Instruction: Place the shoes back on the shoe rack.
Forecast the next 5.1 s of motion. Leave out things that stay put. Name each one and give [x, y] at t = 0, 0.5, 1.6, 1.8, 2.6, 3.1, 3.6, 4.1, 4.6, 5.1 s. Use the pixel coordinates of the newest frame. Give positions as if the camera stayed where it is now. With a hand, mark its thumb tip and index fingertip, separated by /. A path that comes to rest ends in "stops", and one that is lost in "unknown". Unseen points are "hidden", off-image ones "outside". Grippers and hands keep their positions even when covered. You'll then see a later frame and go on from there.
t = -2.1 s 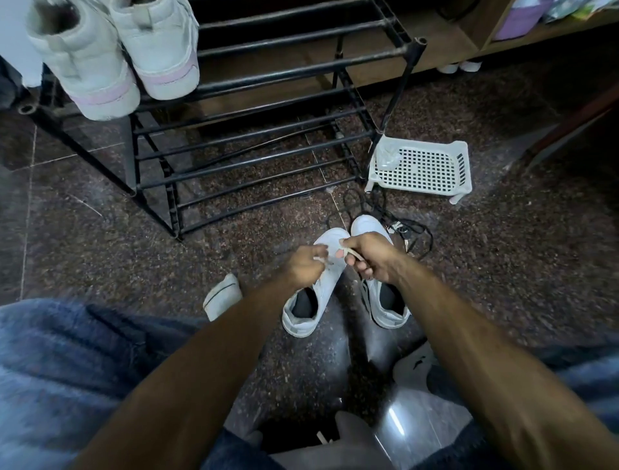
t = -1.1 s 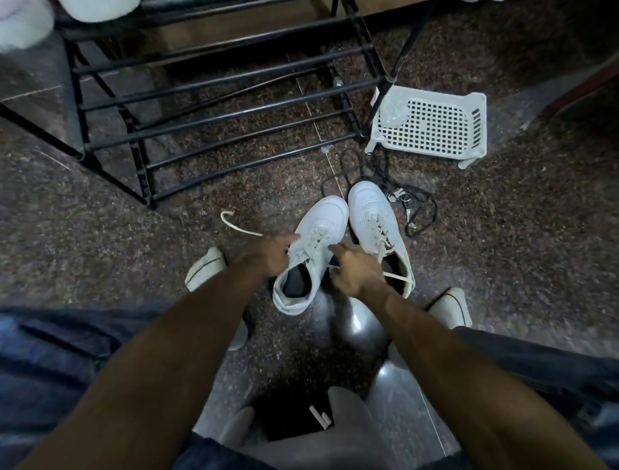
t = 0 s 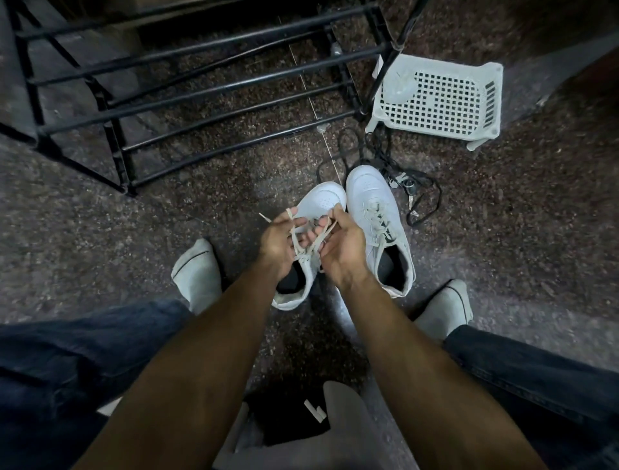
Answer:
white sneaker (left foot): [309, 244] [305, 232] [306, 238] [305, 239] [305, 240] [302, 246] [303, 252] [303, 252] [289, 233] [269, 221]
white sneaker (right foot): [380, 231] [380, 231] [380, 231] [380, 231] [380, 231] [380, 231] [380, 231] [380, 231] [379, 231] [349, 242]
left hand: [298, 222]/[302, 214] [336, 261]/[335, 252] [315, 232]/[305, 244] [305, 255]/[301, 254] [301, 256]/[304, 254] [293, 250]/[292, 250] [294, 253]/[292, 251] [283, 269]/[275, 255] [267, 253]/[261, 259] [287, 245]/[294, 220]
right hand: [331, 209]/[327, 218] [344, 208]/[333, 204] [304, 260]/[306, 270] [307, 256]/[309, 259] [310, 263]/[300, 260] [312, 265]/[306, 260] [325, 263]/[313, 264] [342, 265]/[337, 260] [402, 273]/[423, 264] [362, 270]/[375, 269]

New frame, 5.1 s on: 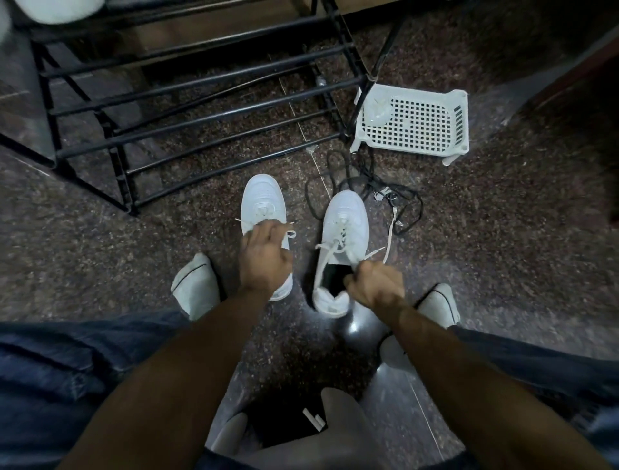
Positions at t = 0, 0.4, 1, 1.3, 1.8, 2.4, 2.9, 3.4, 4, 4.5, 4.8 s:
white sneaker (right foot): [340, 252] [334, 259] [336, 266] [339, 275] [337, 282] [330, 312] [339, 303] [336, 289] [336, 280] [336, 274] [336, 275]
left hand: [281, 252]/[288, 229] [319, 277]/[320, 266] [320, 255]/[312, 265] [290, 265]/[280, 264] [329, 262]/[320, 275] [363, 295]/[353, 308] [392, 196]/[386, 215] [344, 269]/[352, 251] [247, 248]/[243, 238] [314, 283]/[313, 286] [287, 266]/[283, 268]
right hand: [352, 274]/[364, 274] [342, 283]/[348, 264] [361, 281]/[366, 284] [384, 284]/[387, 286] [364, 279]/[378, 292] [345, 290]/[345, 303] [364, 261]/[351, 265] [355, 243]/[358, 254] [422, 260]/[427, 259] [347, 292]/[346, 289] [366, 296]/[373, 296]

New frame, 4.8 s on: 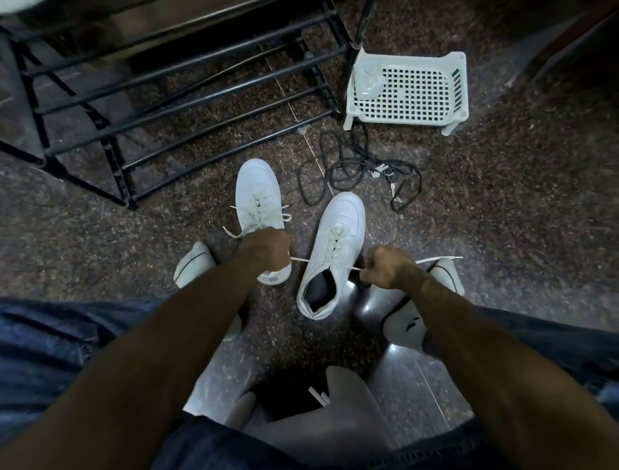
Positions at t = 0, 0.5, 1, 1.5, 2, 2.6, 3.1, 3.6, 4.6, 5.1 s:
left hand: [283, 249]/[279, 252] [317, 220]/[322, 210] [335, 261]/[341, 232] [332, 244]/[336, 252] [332, 246]/[340, 248] [318, 275]/[320, 271] [326, 266]/[326, 264] [315, 267]/[321, 261] [306, 271]/[304, 268] [280, 285]/[272, 262]
right hand: [363, 275]/[370, 274] [368, 250]/[356, 249] [364, 230]/[362, 232] [340, 252]/[333, 245] [348, 284]/[323, 263] [327, 263]/[328, 267] [326, 270]/[322, 270] [333, 269]/[329, 266] [355, 266]/[356, 261] [298, 327]/[309, 315]

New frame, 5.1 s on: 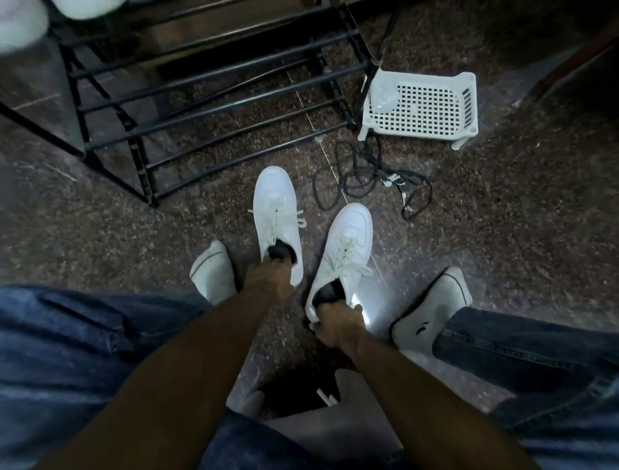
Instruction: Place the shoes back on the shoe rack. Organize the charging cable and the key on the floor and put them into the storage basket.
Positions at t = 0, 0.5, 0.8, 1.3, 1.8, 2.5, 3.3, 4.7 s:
white sneaker (left foot): [278, 225] [303, 250] [271, 147] outside outside outside stops
white sneaker (right foot): [341, 264] [365, 252] [428, 133] outside outside outside stops
black cord: [348, 177] [348, 177] [348, 177] [348, 177] [348, 177] [348, 177] [366, 165] [400, 118]
left hand: [293, 284]/[286, 262] [324, 245]/[311, 232] [313, 119]/[305, 103] outside outside [355, 23]/outside [345, 191]/[341, 192] [419, 92]/[410, 110]
right hand: [310, 326]/[321, 315] [359, 246]/[367, 243] [432, 96]/[407, 91] outside outside [396, 48]/[394, 9] [386, 187]/[377, 170] [432, 100]/[418, 71]

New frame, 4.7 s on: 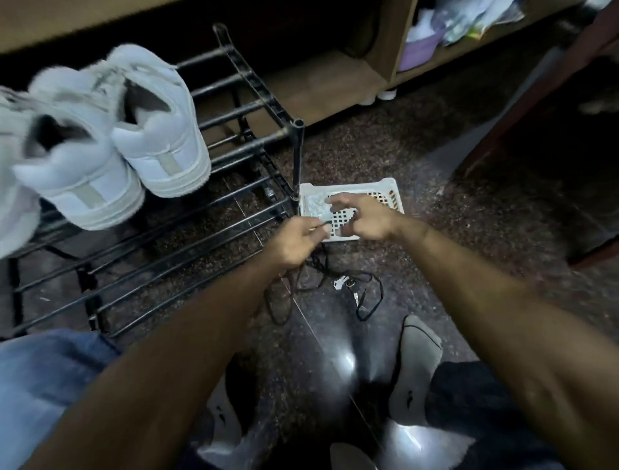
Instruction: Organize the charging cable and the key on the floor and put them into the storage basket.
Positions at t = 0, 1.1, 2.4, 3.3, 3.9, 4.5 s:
black cord: [311, 260] [308, 232] [318, 189] [343, 233] [317, 217] [307, 242]
left hand: [328, 229]/[323, 246] [290, 237]/[288, 240] [368, 60]/[366, 48] [355, 246]/[360, 208] [270, 170]/[287, 192] [289, 200]/[299, 205]
right hand: [342, 232]/[326, 208] [336, 231]/[336, 239] [306, 254]/[298, 239] [345, 216]/[334, 208] [369, 226]/[364, 218] [295, 240]/[296, 212]

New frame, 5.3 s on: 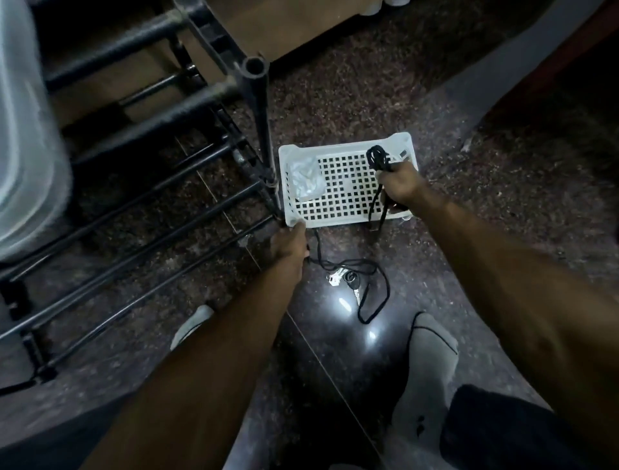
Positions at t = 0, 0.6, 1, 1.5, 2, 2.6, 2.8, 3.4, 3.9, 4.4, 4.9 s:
black cord: [381, 177] [387, 168] [391, 169] [393, 184] stops
black cord: [366, 271] [366, 271] [366, 271] [320, 262] [324, 285] [396, 256] [414, 239] [412, 284] [360, 236] [336, 254] [327, 263]
left hand: [303, 217]/[302, 231] [296, 211]/[300, 224] [292, 216]/[297, 223] [291, 277]/[297, 275] [317, 304]/[321, 276] [249, 273]/[269, 285] [200, 295]/[229, 280] [354, 275]/[366, 276] [333, 322]/[310, 260] [335, 283]/[337, 309] [361, 262]/[362, 287]
right hand: [380, 175]/[376, 182] [376, 203]/[370, 191] [376, 210]/[377, 204] [324, 278]/[331, 268] [316, 296]/[331, 310] [382, 230]/[402, 247] [432, 241]/[432, 246] [401, 277]/[387, 283] [394, 277]/[373, 251] unknown

